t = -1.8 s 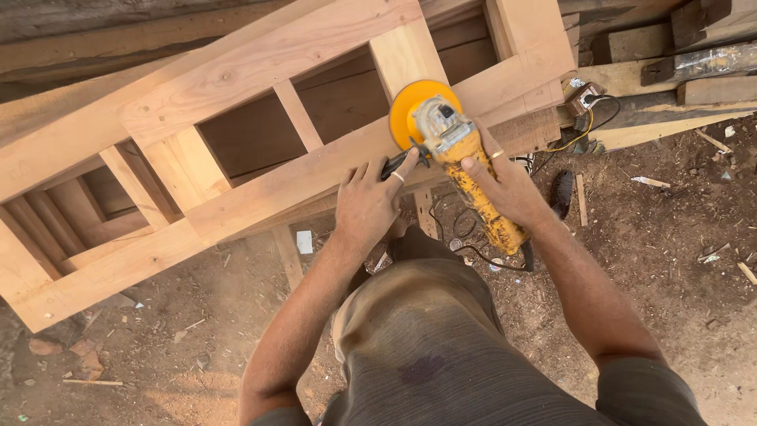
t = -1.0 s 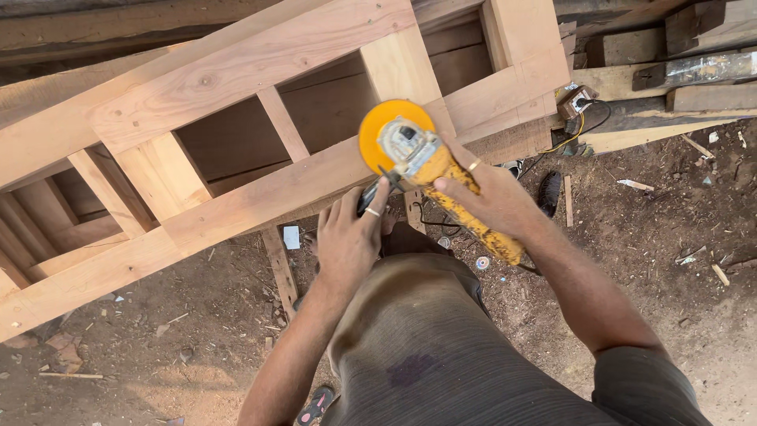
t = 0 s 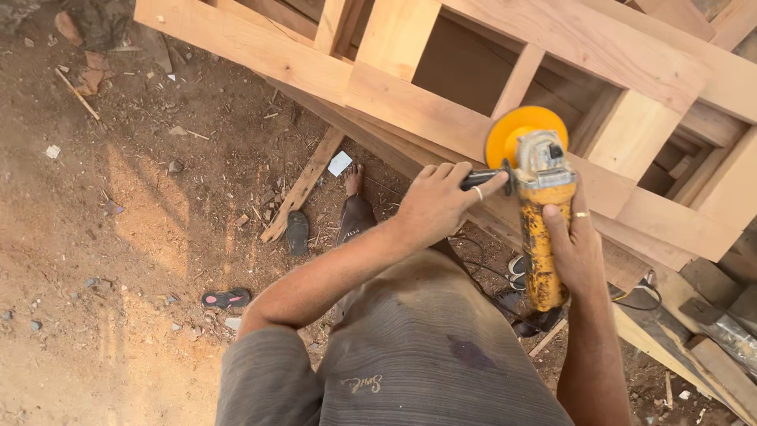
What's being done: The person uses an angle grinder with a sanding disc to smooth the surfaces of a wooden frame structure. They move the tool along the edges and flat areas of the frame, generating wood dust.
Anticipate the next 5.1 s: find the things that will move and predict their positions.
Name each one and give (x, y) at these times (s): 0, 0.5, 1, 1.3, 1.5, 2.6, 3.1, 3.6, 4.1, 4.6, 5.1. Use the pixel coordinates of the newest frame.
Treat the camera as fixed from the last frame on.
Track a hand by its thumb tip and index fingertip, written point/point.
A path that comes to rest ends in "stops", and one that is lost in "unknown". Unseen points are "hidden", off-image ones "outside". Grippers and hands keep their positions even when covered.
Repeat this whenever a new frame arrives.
yellow angle grinder with sanding disc: (544, 199) (466, 112) (470, 73) (435, 129) (427, 145) (490, 233) (491, 223) (424, 152) (422, 26) (516, 69) (583, 96)
left hand: (463, 209)/(502, 177) (389, 168)/(412, 119) (393, 104)/(413, 68) (371, 165)/(381, 133) (367, 182)/(377, 151) (418, 239)/(438, 210) (426, 216)/(447, 187) (352, 165)/(377, 133) (348, 33)/outside (443, 62)/(472, 30) (514, 81)/(549, 54)
right hand: (550, 208)/(575, 174) (475, 125)/(495, 77) (474, 82)/(500, 38) (438, 142)/(458, 90) (430, 160)/(452, 110) (502, 253)/(519, 213) (490, 237)/(508, 221) (426, 164)/(458, 122) (418, 35)/(461, 11) (516, 73)/(556, 47) (588, 98)/(625, 73)

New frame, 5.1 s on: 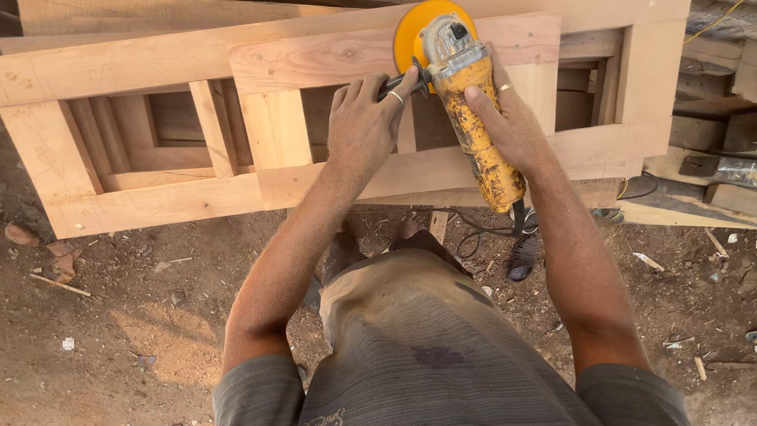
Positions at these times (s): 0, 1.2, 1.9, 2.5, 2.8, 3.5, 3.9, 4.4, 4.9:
yellow angle grinder with sanding disc: (466, 86) (548, 97) (540, 75) (435, 81) (425, 117) (374, 205) (460, 216) (546, 226) (546, 295)
left hand: (398, 104)/(413, 68) (478, 105)/(502, 69) (462, 78)/(497, 46) (371, 119)/(380, 84) (367, 161)/(372, 126) (328, 250)/(329, 220) (399, 244)/(412, 215) (487, 234)/(514, 208) (522, 271)/(549, 260)
right hand: (470, 89)/(493, 42) (557, 96)/(578, 62) (548, 71)/(561, 36) (437, 87)/(451, 40) (428, 126)/(439, 74) (377, 224)/(382, 167) (460, 228)/(478, 178) (548, 231)/(567, 197) (520, 304)/(548, 282)

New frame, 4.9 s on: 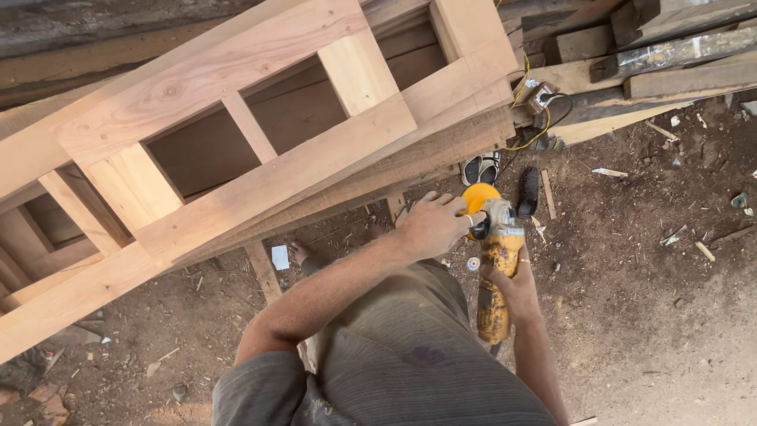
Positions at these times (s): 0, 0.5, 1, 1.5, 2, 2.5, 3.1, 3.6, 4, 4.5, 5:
yellow angle grinder with sanding disc: (500, 251) (510, 232) (518, 230) (528, 244) (526, 224) (524, 227) (505, 206) (377, 232) (363, 244) (340, 223) (338, 218)
small wooden frame with two openings: (250, 127) (240, 125) (275, 66) (267, 72) (275, 81) (289, 98) (254, 147) stops
left hand: (462, 237)/(483, 216) (275, 218)/(250, 161) (221, 158)/(213, 81) (178, 73)/(195, 54) (202, 82)/(209, 94) (208, 73)/(216, 86) (192, 166)/(168, 154) (324, 285)/(294, 263) (316, 281)/(301, 257) (309, 268)/(295, 249) (310, 262)/(295, 245)
right hand: (483, 269)/(509, 237) (495, 241)/(516, 230) (502, 236)/(525, 225) (512, 248)/(540, 243) (509, 229)/(535, 213) (504, 239)/(539, 221) (483, 227)/(515, 187) (388, 259)/(399, 182) (374, 273)/(391, 200) (349, 239)/(361, 182) (345, 236)/(350, 176)

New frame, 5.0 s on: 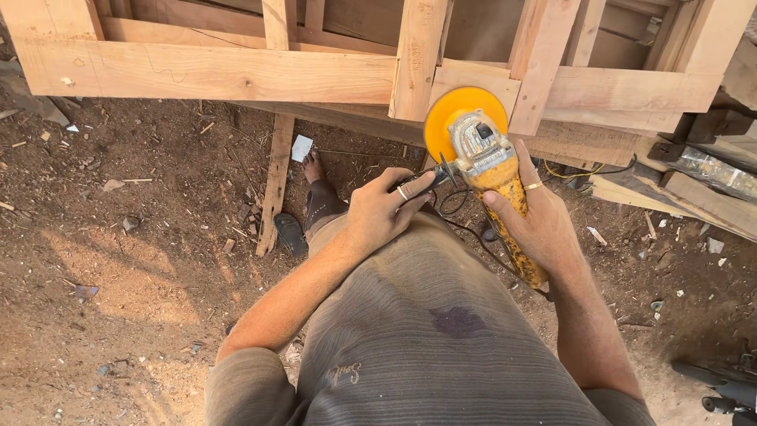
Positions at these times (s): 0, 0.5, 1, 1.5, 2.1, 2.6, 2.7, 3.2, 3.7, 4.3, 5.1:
yellow angle grinder with sanding disc: (493, 175) (499, 164) (499, 156) (501, 153) (506, 144) (515, 155) (516, 151) (511, 173) (530, 181) (580, 205) (517, 181)
left hand: (428, 198)/(432, 174) (435, 192)/(442, 166) (438, 186)/(444, 159) (439, 186)/(446, 158) (442, 177)/(449, 147) (449, 189)/(458, 159) (446, 184)/(455, 154) (445, 200)/(455, 173) (461, 204)/(471, 178) (505, 217)/(528, 190) (452, 211)/(466, 184)
right hand: (488, 195)/(524, 141) (496, 182)/(532, 129) (498, 174)/(528, 118) (500, 171)/(531, 116) (500, 159)/(531, 102) (512, 171)/(543, 112) (511, 169)/(543, 113) (507, 191)/(539, 136) (523, 198)/(557, 145) (574, 216)/(614, 174) (513, 199)/(544, 142)

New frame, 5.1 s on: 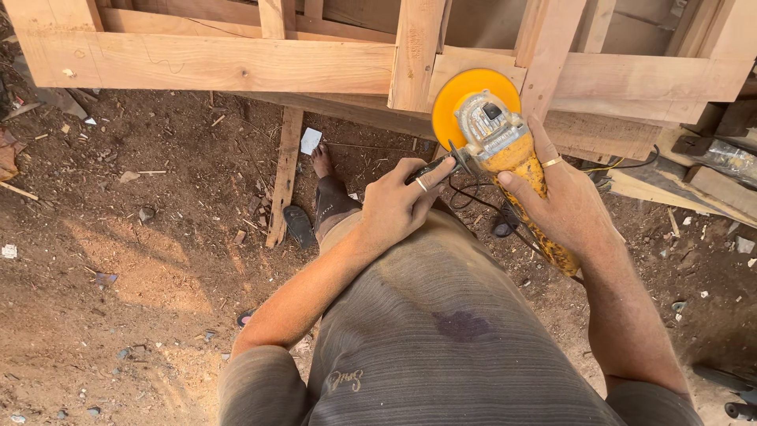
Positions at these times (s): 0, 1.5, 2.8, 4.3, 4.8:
yellow angle grinder with sanding disc: (507, 156) (509, 154) (567, 166) (577, 163) (557, 229)
left hand: (440, 189)/(452, 160) (444, 188)/(454, 159) (490, 190)/(513, 159) (498, 185)/(521, 155) (492, 223)/(523, 198)
right hand: (503, 176)/(537, 114) (504, 172)/(537, 110) (558, 179)/(605, 127) (570, 175)/(612, 131) (563, 245)/(560, 214)

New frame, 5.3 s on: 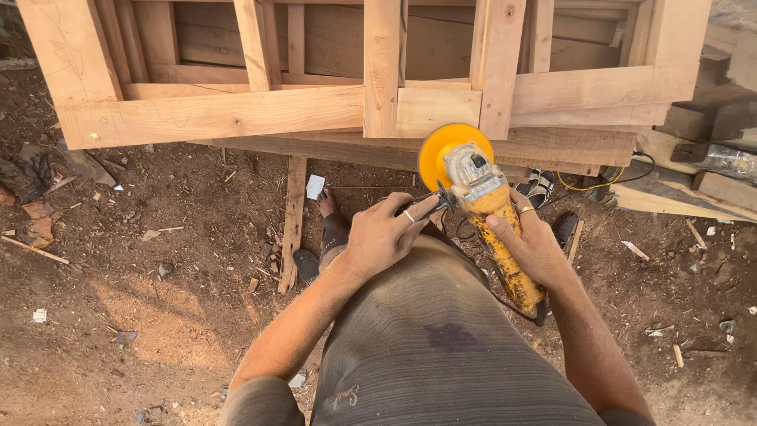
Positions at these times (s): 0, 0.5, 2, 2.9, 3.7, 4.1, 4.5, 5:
yellow angle grinder with sanding disc: (487, 205) (459, 155) (501, 146) (543, 224) (494, 210) (474, 180) (445, 171) (454, 174)
left hand: (424, 225)/(435, 197) (398, 190)/(405, 161) (443, 179)/(447, 152) (479, 215)/(501, 183) (439, 197)/(432, 168) (406, 194)/(405, 161) (379, 199)/(381, 174) (387, 201)/(390, 175)
right hand: (492, 217)/(510, 192) (466, 169)/(484, 123) (504, 157)/(525, 111) (539, 240)/(536, 239) (484, 229)/(486, 225) (480, 190)/(482, 193) (452, 181)/(470, 176) (462, 186)/(485, 177)

